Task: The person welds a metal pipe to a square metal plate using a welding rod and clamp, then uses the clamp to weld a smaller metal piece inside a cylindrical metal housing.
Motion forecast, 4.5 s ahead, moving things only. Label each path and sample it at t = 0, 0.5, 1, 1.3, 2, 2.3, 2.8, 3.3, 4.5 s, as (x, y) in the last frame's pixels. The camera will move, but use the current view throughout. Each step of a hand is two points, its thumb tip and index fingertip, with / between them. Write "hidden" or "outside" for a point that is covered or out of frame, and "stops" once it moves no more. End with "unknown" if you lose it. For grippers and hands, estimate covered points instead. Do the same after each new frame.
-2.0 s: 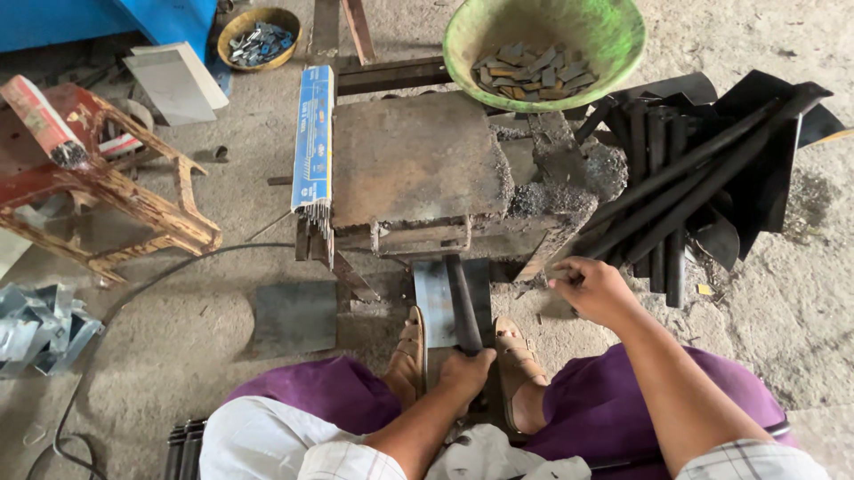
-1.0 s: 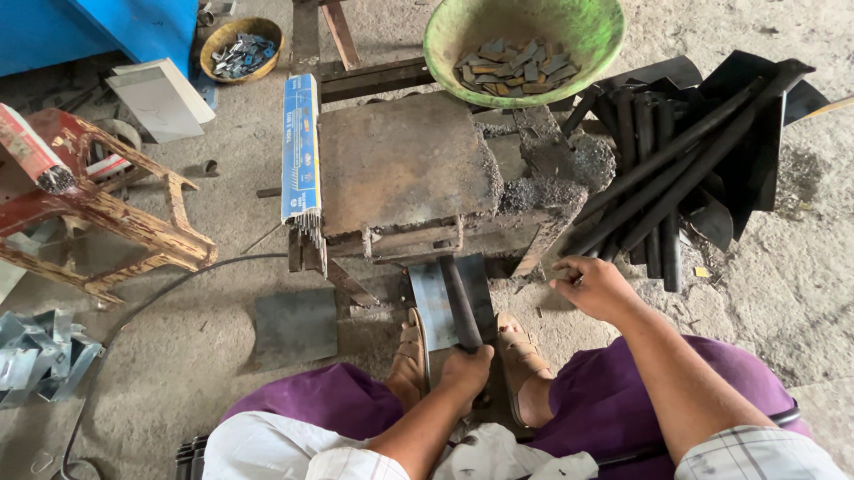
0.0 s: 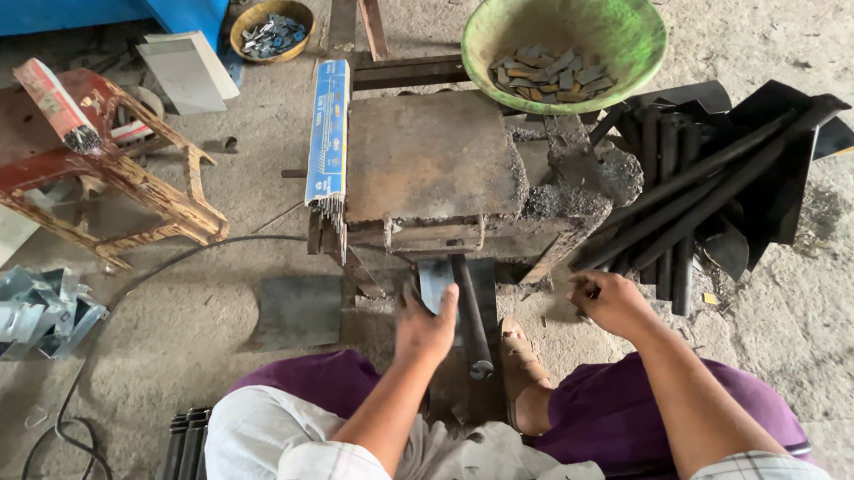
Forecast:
left hand: (460, 292)/(407, 284) (508, 437)/(522, 373) (540, 392)/(520, 330) (545, 423)/(522, 359) (541, 411)/(521, 322) (529, 426)/(532, 354) (516, 407)/(527, 361) (412, 292)/(348, 267) (495, 418)/(516, 387)
right hand: (571, 297)/(572, 280) (566, 298)/(569, 282) (565, 301)/(566, 283) (565, 303)/(568, 282) (565, 301)/(568, 281) (564, 307)/(567, 285) (565, 313)/(567, 291) (572, 316)/(576, 292) (544, 319)/(550, 287)

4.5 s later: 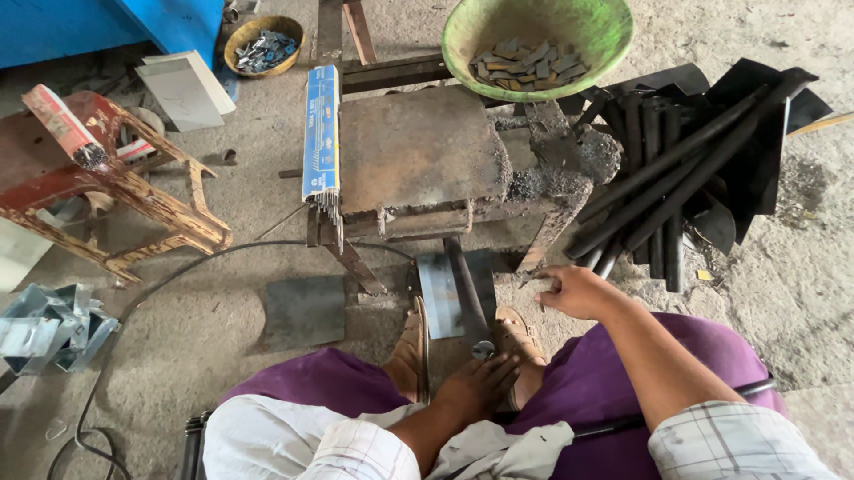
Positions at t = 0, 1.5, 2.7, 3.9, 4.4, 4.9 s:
black metal pipe with square plate (hoe): (466, 293) (466, 293) (466, 293) (466, 293) (473, 305) (469, 265)
left hand: (497, 401)/(515, 369) (513, 413)/(535, 379) (523, 409)/(537, 364) (416, 313)/(392, 272) (481, 299)/(489, 283) (519, 178)/(490, 151)
right hand: (536, 301)/(541, 270) (540, 306)/(542, 279) (538, 310)/(541, 284) (556, 307)/(558, 285) (617, 271)/(622, 251) (585, 288)/(588, 308)

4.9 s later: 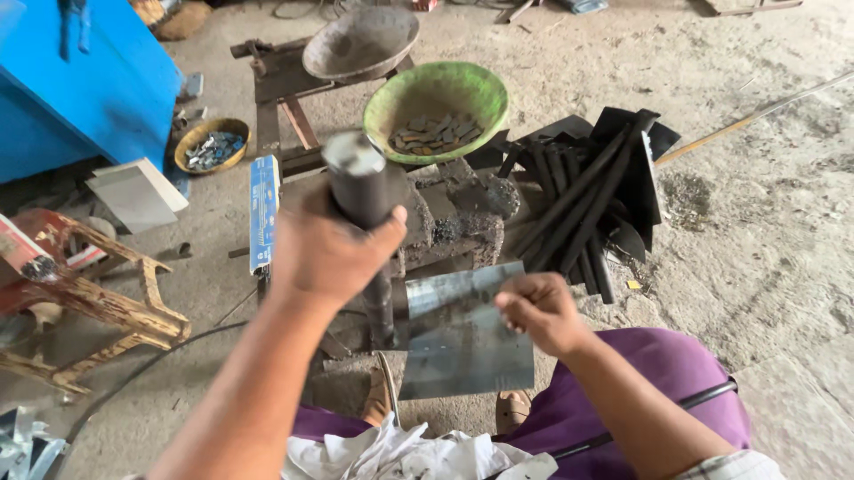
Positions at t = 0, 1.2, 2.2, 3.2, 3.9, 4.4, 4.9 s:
black metal pipe with square plate (hoe): (379, 287) (350, 193) (360, 211) (372, 230) (333, 161) stops
left hand: (400, 216)/(379, 200) (349, 177)/(360, 131) (388, 147)/(375, 105) (417, 158)/(395, 136) (336, 256)/(330, 248) (397, 272)/(392, 263) (384, 275)/(380, 266)
right hand: (498, 298)/(506, 315) (567, 334)/(575, 338) (315, 304)/(321, 262) (301, 323)/(303, 270) (442, 223)/(449, 212) (427, 159)/(438, 157) (426, 146)/(436, 136)

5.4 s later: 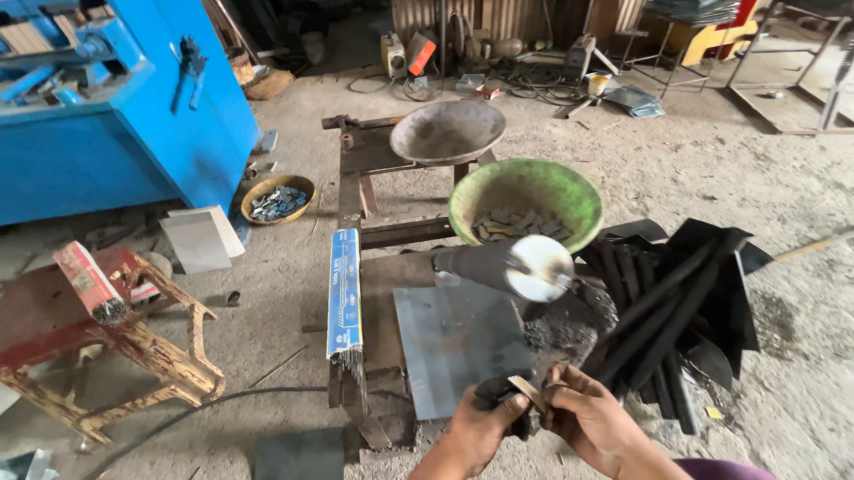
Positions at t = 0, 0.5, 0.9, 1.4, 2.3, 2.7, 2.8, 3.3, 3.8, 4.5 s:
small flat metal piece: (527, 391) (509, 408) (525, 439) (467, 377) hidden hidden hidden hidden hidden hidden
left hand: (524, 400)/(532, 392) (512, 408)/(513, 407) (522, 439)/(509, 434) (478, 393)/(466, 388) (457, 302)/(446, 307) (456, 292)/(444, 300) (457, 294)/(444, 300) (454, 302)/(444, 301) (443, 295)/(442, 301) (440, 296)/(443, 303)
right hand: (553, 392)/(553, 378) (835, 463)/(851, 441) outside (793, 344)/(782, 337) (518, 304)/(499, 307) (499, 317)/(489, 316) (496, 317)/(487, 319) (500, 310)/(487, 316) (506, 309)/(487, 316) (540, 317)/(520, 323)

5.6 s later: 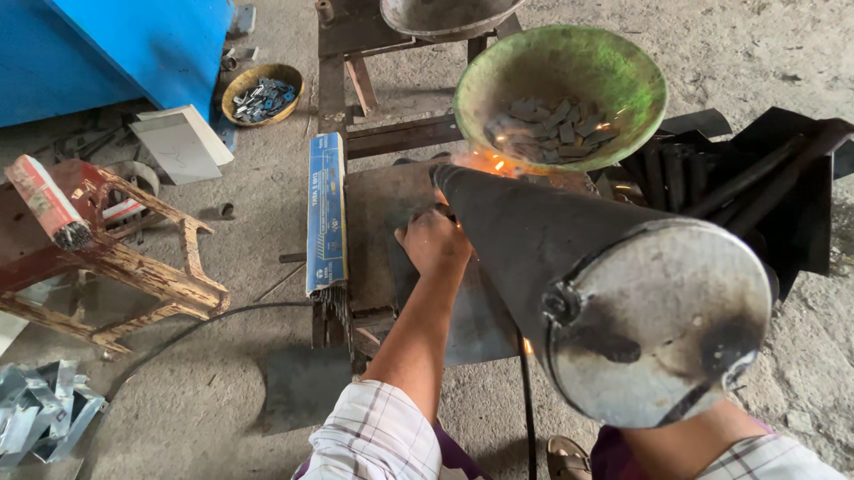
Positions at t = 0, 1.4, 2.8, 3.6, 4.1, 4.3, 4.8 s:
black metal pipe with square plate (hoe): (514, 233) (519, 261) (534, 247) (484, 270) (483, 278) (481, 280) (455, 241)
welding electrode clamp with cable: hidden (469, 254) (485, 266) (515, 226) (510, 226) (508, 228) (584, 246)
left hand: (454, 216)/(449, 224) (423, 217)/(436, 177) (424, 223)/(440, 182) (457, 224)/(468, 184) (466, 217)/(470, 180) (464, 221)/(468, 181) (451, 231)/(460, 183)
right hand: (592, 251)/(571, 255) (471, 262)/(489, 232) (467, 282)/(482, 240) (521, 229)/(523, 222) (533, 218)/(507, 223) (530, 221)/(505, 224) (636, 225)/(582, 244)

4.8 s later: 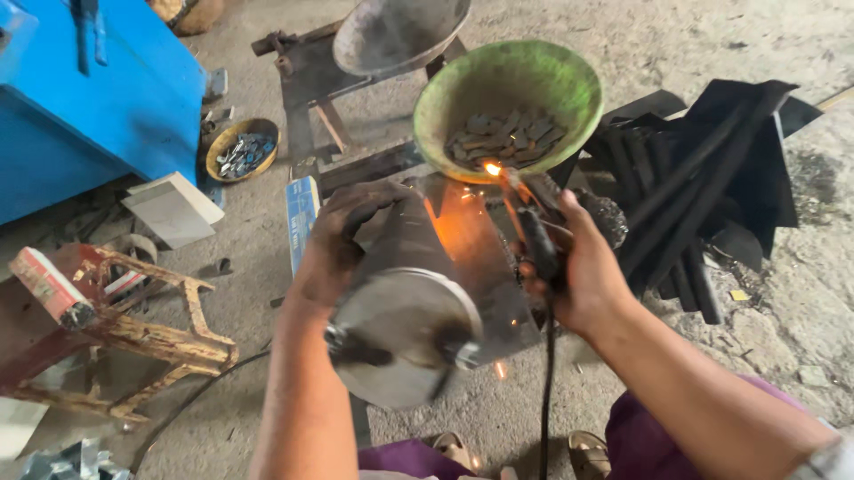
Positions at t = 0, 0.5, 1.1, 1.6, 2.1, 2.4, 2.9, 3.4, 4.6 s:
black metal pipe with square plate (hoe): (411, 247) (369, 195) outside (682, 164) stops
welding electrode clamp with cable: (531, 229) (736, 289) (836, 343) (846, 342) (768, 304) (641, 343) (622, 283) (571, 287) (544, 289)
left hand: (399, 238)/(397, 194) (417, 222)/(422, 171) outside (589, 313)/(570, 283) (488, 311)/(465, 296) (429, 312)/(399, 312) (326, 336)/(305, 349) (347, 357)/(328, 362) outside
right hand: (571, 202)/(530, 229) (764, 266)/(723, 291) outside/(838, 334) outside/(840, 332) (729, 355)/(741, 303) (646, 359)/(662, 301) (610, 322)/(632, 273) (563, 323)/(581, 273) (534, 325)/(546, 288)

